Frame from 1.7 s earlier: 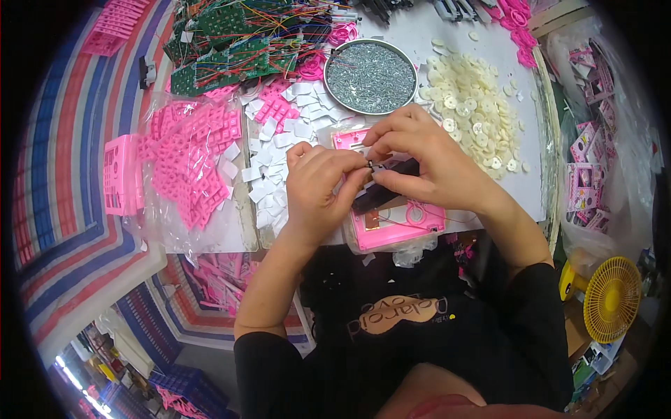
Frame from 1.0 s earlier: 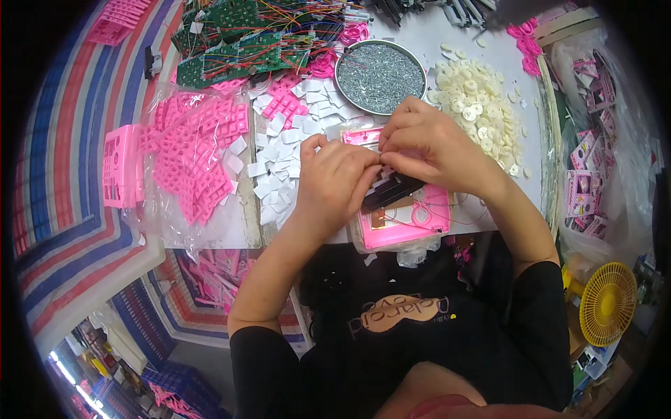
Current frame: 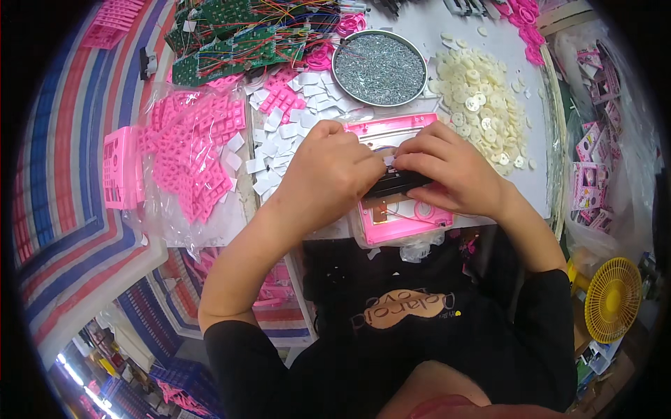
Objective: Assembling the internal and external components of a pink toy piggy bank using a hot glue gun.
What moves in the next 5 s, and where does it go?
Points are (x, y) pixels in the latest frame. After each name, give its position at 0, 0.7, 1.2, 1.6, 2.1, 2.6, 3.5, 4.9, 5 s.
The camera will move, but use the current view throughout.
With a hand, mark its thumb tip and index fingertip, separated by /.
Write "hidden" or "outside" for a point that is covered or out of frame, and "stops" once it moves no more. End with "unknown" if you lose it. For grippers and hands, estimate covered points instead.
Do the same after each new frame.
black and grey roller mechanism: (396, 180) (384, 185) (415, 176) (440, 183) (440, 183) (405, 173) (413, 172) (396, 177) (396, 177)
dark grey electric screwdriver: (519, 36) (519, 36) (519, 36) outside (514, 19) (569, 125) (585, 122) (546, 178) (552, 182)
left hand: (374, 176)/(380, 165) (380, 167)/(376, 160) (387, 162)/(381, 156) unknown
right hand: (419, 192)/(399, 165) (417, 197)/(402, 173) (564, 85)/(570, 31) (361, 21)/outside (468, 53)/(443, 4) (466, 151)/(458, 82) (512, 137)/(486, 60) (408, 192)/(420, 143) (405, 194)/(418, 148)

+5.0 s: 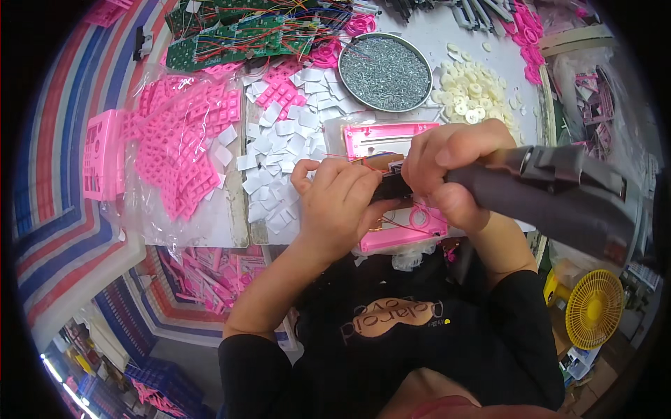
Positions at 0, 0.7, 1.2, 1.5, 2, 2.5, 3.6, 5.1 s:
black and grey roller mechanism: (392, 183) (399, 167) (398, 146) (388, 143) (385, 139) (398, 144) (398, 144) (408, 145)
dark grey electric screwdriver: (550, 199) (516, 4) (516, 4) (516, 4) (516, 4) (493, 38) (582, 88) (560, 113)
left hand: (388, 206)/(376, 177) (395, 198)/(369, 153) (384, 190)/(374, 141) (382, 189)/(375, 144) (375, 184)/(375, 138) (391, 80)/(385, 75) (413, 125)/(408, 114) (406, 158)/(408, 133)
right hand: (419, 204)/(438, 158) (422, 186)/(406, 151) (414, 147)/(422, 138) (408, 160)/(402, 125) (412, 152)/(399, 117) (535, 13)/outside (505, 89)/(497, 47) (432, 109)/(441, 95)

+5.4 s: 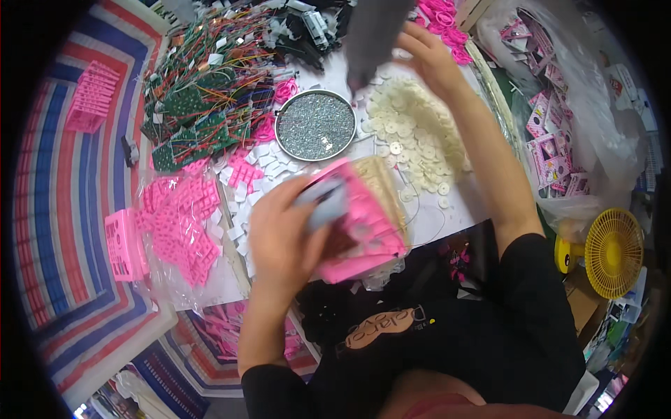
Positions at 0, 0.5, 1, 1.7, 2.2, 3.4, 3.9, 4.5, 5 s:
pink plastic knob: hidden (470, 47) (375, 205) (372, 219) stops
pink piggy bank front panel: (126, 245) (126, 245) (126, 245) (126, 245) (123, 230) (308, 214) (342, 200) (329, 208) (301, 209)
Hello Kitty printed faceplate: hidden hidden hidden hidden hidden (518, 47) (336, 208) (319, 225) (305, 226)
left hand: (324, 220)/(313, 198) (280, 330)/(267, 303) (375, 205)/(378, 196) (369, 279)/(374, 236) (133, 235)/(106, 214) (251, 241)/(271, 210) (285, 214)/(300, 219) (335, 239)/(262, 203) (235, 210)/(243, 196)
right hand: (389, 40)/(373, 29) (460, 63)/(460, 50) (385, 217)/(377, 184) (382, 208)/(380, 198) (414, 206)/(402, 185) (562, 90)/(560, 77) (379, 207)/(373, 154) (354, 256)/(332, 191) (365, 261)/(340, 227)

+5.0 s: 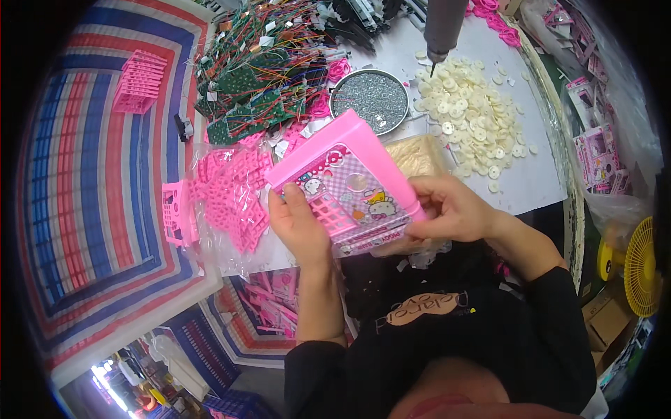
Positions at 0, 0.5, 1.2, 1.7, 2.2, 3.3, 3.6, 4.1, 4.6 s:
dark grey electric screwdriver: (445, 21) (445, 21) (445, 21) (445, 21) (445, 21) (445, 21) (445, 21) (474, 58) (535, 167)
pink piggy bank front panel: (348, 183) (356, 166) (402, 192) stops
Hello Kitty printed faceplate: (351, 199) (357, 177) hidden hidden hidden hidden hidden hidden hidden
cream plastic disc: hidden hidden hidden hidden (426, 214) (420, 203) stops
left hand: (285, 183)/(292, 171) (308, 200)/(329, 197) (375, 221)/(397, 199) (405, 222)/(409, 203) (426, 228)/(424, 228) (377, 103)/(371, 93) (374, 106)/(367, 102) (400, 145)/(392, 144) (422, 218)/(421, 212)
right hand: (407, 236)/(385, 202) (420, 217)/(398, 182) (438, 199)/(422, 166) (462, 180)/(466, 173) (435, 215)/(434, 204) (420, 196)/(420, 181) outside (446, 70)/(411, 58) (465, 230)/(452, 176)

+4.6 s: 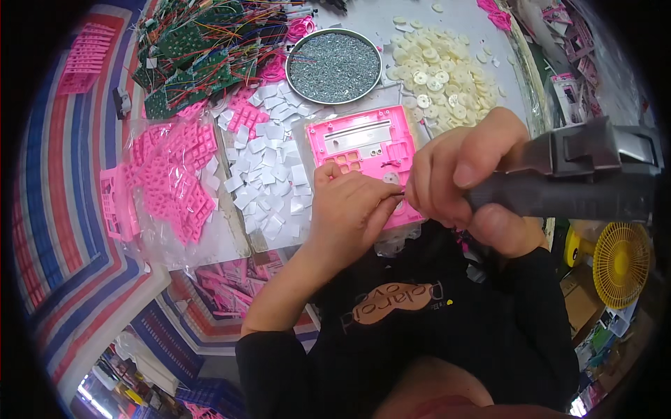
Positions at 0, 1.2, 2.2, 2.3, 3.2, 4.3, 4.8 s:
dark grey electric screwdriver: (571, 176) (477, 173) outside stops
pink button keypad: hidden hidden (265, 181) (292, 186) (352, 181) hidden hidden
green and brown wired circuit board: hidden hidden hidden hidden hidden (200, 30) (142, 53)
left hand: (394, 201)/(394, 195) (387, 201)/(388, 192) (246, 196)/(240, 184) (268, 196)/(263, 187) (331, 210)/(324, 195) (209, 25)/(178, 40) (152, 35)/(144, 38)
right hand: (476, 237)/(467, 168) (385, 200)/(389, 177) (440, 84)/(498, 15) (389, 159)/(410, 64) (353, 177)/(353, 159) (376, 238)/(344, 176) (377, 236)/(340, 183)

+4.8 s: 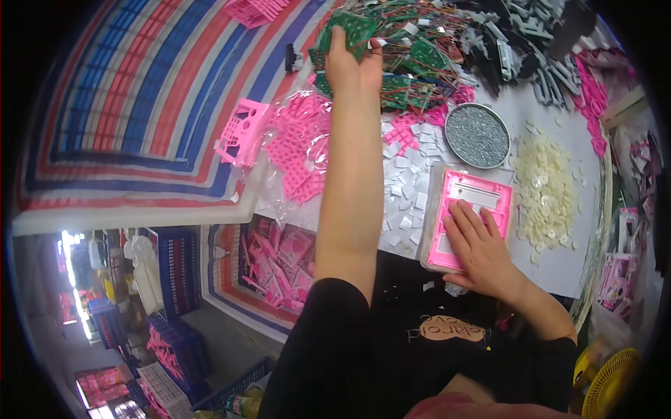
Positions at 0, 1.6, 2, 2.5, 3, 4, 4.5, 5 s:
green and brown wired circuit board: (350, 34) (422, 194) (409, 202) (440, 281) (466, 297) (465, 221) (460, 213) (457, 214)
small white paper tab: hidden (445, 176) (467, 188) hidden hidden hidden hidden hidden
left hand: (365, 26)/(356, 23) (418, 206)/(437, 174) (404, 214)/(411, 190) (434, 287)/(442, 280) (437, 291)/(459, 284) (422, 294)/(430, 266) (447, 265)/(454, 233) (442, 259)/(456, 232)
right hand: (450, 276)/(449, 221) (452, 176)/(449, 187) (475, 188)/(472, 182) (560, 301)/(568, 279) (483, 307)/(479, 253) (469, 218)/(470, 201) (473, 240)/(468, 214) (465, 249)/(466, 214)

